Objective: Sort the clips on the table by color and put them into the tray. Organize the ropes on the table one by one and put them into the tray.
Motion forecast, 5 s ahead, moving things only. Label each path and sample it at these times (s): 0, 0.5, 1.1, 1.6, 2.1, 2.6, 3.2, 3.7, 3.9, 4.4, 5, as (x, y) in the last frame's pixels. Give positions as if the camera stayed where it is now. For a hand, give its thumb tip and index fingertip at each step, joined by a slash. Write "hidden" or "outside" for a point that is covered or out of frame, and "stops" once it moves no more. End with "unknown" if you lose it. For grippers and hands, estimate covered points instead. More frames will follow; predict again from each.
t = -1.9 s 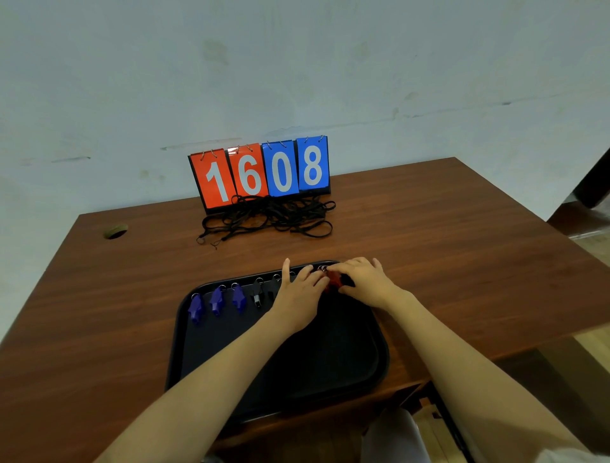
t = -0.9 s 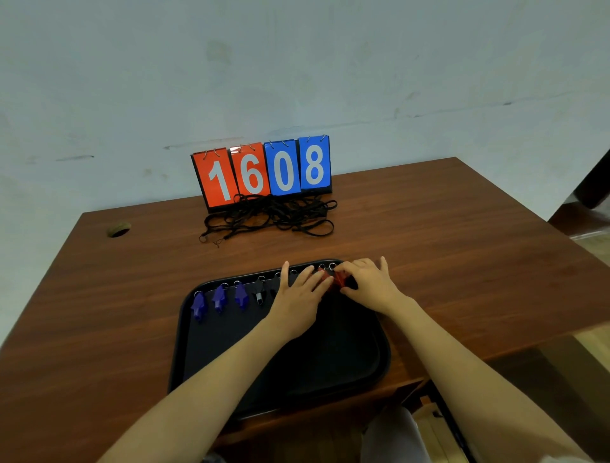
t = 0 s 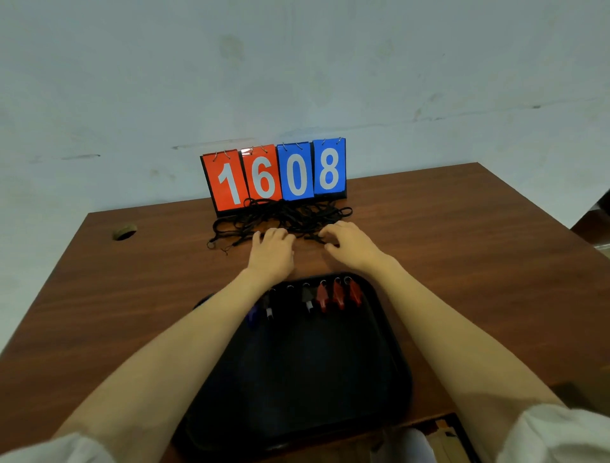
black lanyard rope: hidden (286, 227) (297, 187) (248, 128) (248, 118) (227, 132) (279, 152) (278, 163) (242, 161) (241, 236) (270, 338)
left hand: (290, 248)/(292, 234) (262, 238)/(264, 228) (304, 150)/(303, 142) (242, 150)/(243, 157) (244, 118)/(248, 122) (216, 136)/(215, 146) (194, 193)/(194, 193) (289, 171)/(281, 150) (245, 165)/(241, 162) (173, 248)/(185, 235) (191, 348)/(193, 350)
right hand: (327, 243)/(319, 233) (292, 228)/(294, 227) (295, 129)/(294, 123) (351, 32)/(347, 26) (300, 122)/(296, 113) (298, 106)/(289, 113) (335, 117)/(327, 123) (284, 151)/(280, 155) (288, 159)/(286, 145) (332, 219)/(334, 222) (370, 311)/(376, 318)

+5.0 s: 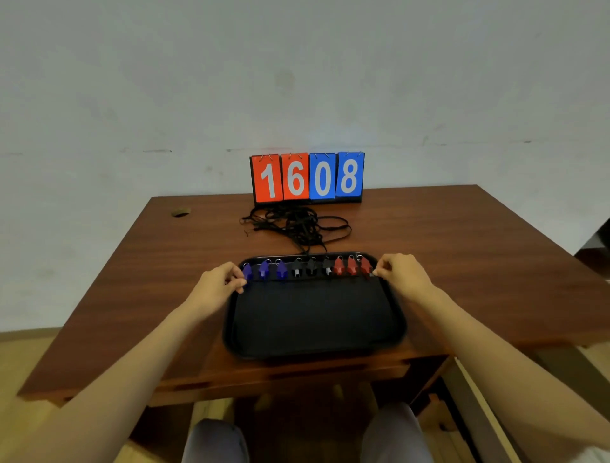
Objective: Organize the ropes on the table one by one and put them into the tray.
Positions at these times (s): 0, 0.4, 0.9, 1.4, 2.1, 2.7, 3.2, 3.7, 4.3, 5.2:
black lanyard rope: (300, 280) (306, 305) (308, 310) (309, 309) (304, 315) stops
black lanyard rope: hidden hidden hidden hidden hidden (267, 223) (269, 204) (294, 164) (307, 114) (294, 206)
left hand: (244, 279)/(244, 281) (248, 306)/(253, 305) (253, 309)/(257, 303) (250, 309)/(254, 299) (286, 237)/(287, 229) (255, 230)/(250, 228) (261, 191)/(262, 193) (301, 131)/(297, 124) (273, 135)/(274, 142) (238, 215)/(245, 214)
right hand: (377, 270)/(381, 277) (383, 292)/(388, 297) (376, 304)/(372, 293) (382, 303)/(373, 294) (312, 233)/(309, 226) (273, 230)/(267, 221) (270, 191)/(271, 195) (299, 113)/(295, 122) (369, 75)/(365, 77) (371, 199)/(368, 196)

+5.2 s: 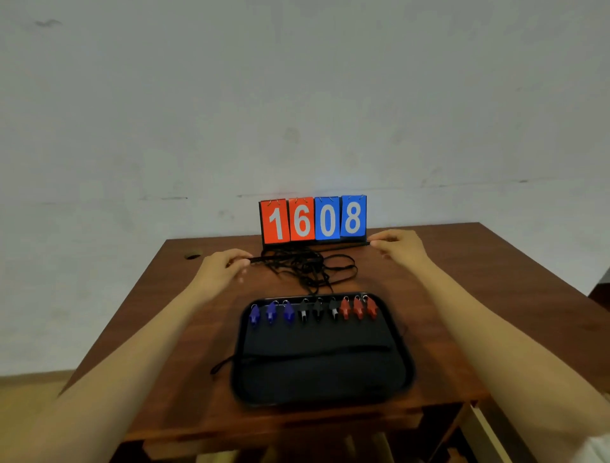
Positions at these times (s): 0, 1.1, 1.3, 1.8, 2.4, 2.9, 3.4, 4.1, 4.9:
black lanyard rope: (300, 251) (319, 354) (319, 355) (318, 354) (308, 354) stops
black lanyard rope: hidden hidden hidden hidden hidden hidden hidden (271, 262) (308, 230)
left hand: (248, 260)/(254, 259) (257, 358)/(256, 360) (255, 360)/(255, 359) (255, 355)/(252, 352) (276, 361)/(272, 341) (296, 284)/(295, 270) (254, 268)/(255, 258) (257, 265)/(261, 268) (314, 220)/(315, 219)
right hand: (373, 242)/(370, 239) (397, 348)/(397, 353) (395, 347)/(389, 336) (398, 341)/(392, 338) (383, 347)/(380, 332) (322, 279)/(318, 266) (280, 265)/(279, 260) (281, 280)/(277, 267) (311, 194)/(307, 198)

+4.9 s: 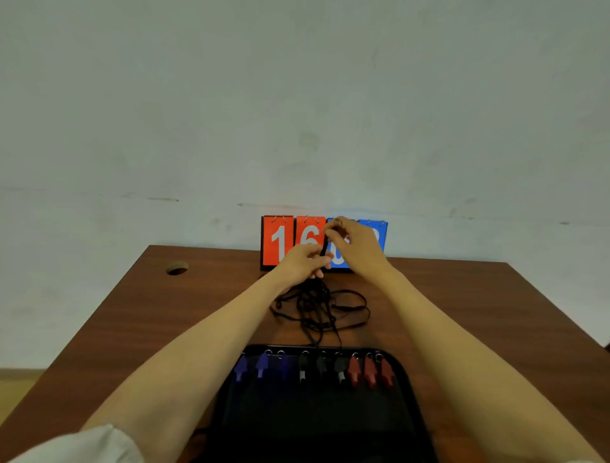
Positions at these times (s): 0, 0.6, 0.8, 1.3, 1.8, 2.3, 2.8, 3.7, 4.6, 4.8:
black lanyard rope: (319, 272) (331, 217) (321, 219) (308, 239) (315, 235) (337, 229) (347, 232) (338, 246) (343, 233) (352, 235)
left hand: (328, 258)/(329, 255) (297, 222)/(299, 225) (291, 219)/(293, 225) (303, 227)/(305, 218) (295, 258)/(288, 266) (304, 271)/(307, 258) (316, 243)/(308, 248) (289, 277)/(287, 258) (310, 257)/(308, 250) (301, 255)/(306, 253)
right hand: (329, 229)/(324, 231) (429, 200)/(420, 199) (406, 223)/(396, 228) (304, 238)/(310, 228) (348, 214)/(339, 220) (367, 206)/(357, 208) (365, 210)/(355, 214) (355, 231)/(347, 231) (377, 221)/(370, 223) (387, 218)/(378, 219)

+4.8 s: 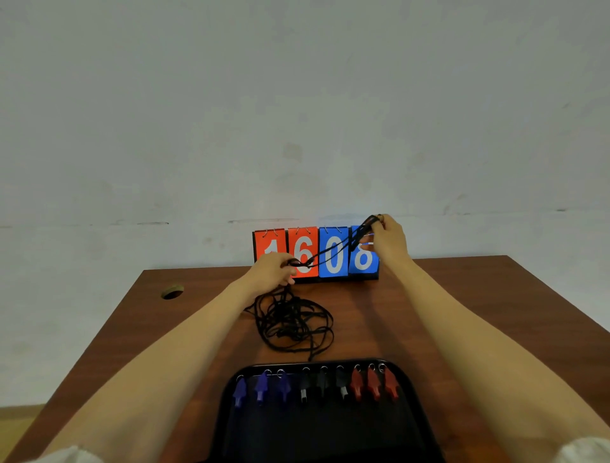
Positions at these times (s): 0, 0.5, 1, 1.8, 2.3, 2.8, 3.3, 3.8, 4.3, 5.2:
black lanyard rope: (343, 243) (376, 279) (340, 258) (304, 321) (313, 421) outside (324, 462) (324, 460) outside outside
left hand: (293, 269)/(299, 266) (275, 265)/(269, 255) (343, 262)/(338, 253) (241, 330)/(246, 332) (232, 417)/(237, 417) outside outside/(245, 449) outside/(244, 451) (289, 462)/(288, 432) (291, 323)/(288, 317)
right hand: (377, 223)/(368, 225) (385, 254)/(378, 259) (352, 235)/(349, 243) (407, 306)/(401, 320) (426, 414)/(422, 422) (431, 461)/outside outside/(406, 428) outside/(412, 445) (388, 456)/(378, 427) (302, 330)/(297, 321)

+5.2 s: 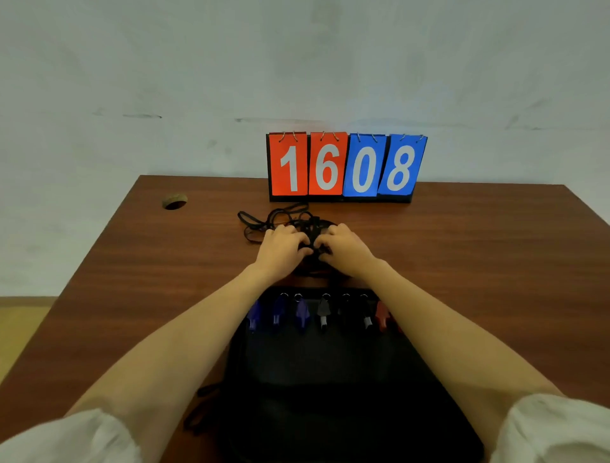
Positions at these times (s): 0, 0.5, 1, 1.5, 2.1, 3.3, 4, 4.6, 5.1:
black lanyard rope: (314, 248) (312, 218) (343, 155) (353, 126) (338, 249) (346, 384) (338, 383) stops
left hand: (310, 246)/(307, 238) (291, 239)/(287, 234) (299, 146)/(305, 154) (282, 113)/(279, 115) (258, 264)/(253, 273) (273, 393)/(278, 378) (301, 417)/(303, 379) (328, 339)/(319, 313) (293, 232)/(293, 218)
right hand: (322, 253)/(316, 243) (348, 188)/(343, 182) (433, 97)/(418, 92) (485, 134)/(476, 143) (476, 237)/(477, 249) (464, 397)/(464, 393) (436, 408)/(429, 371) (375, 334)/(368, 309) (333, 222)/(326, 214)

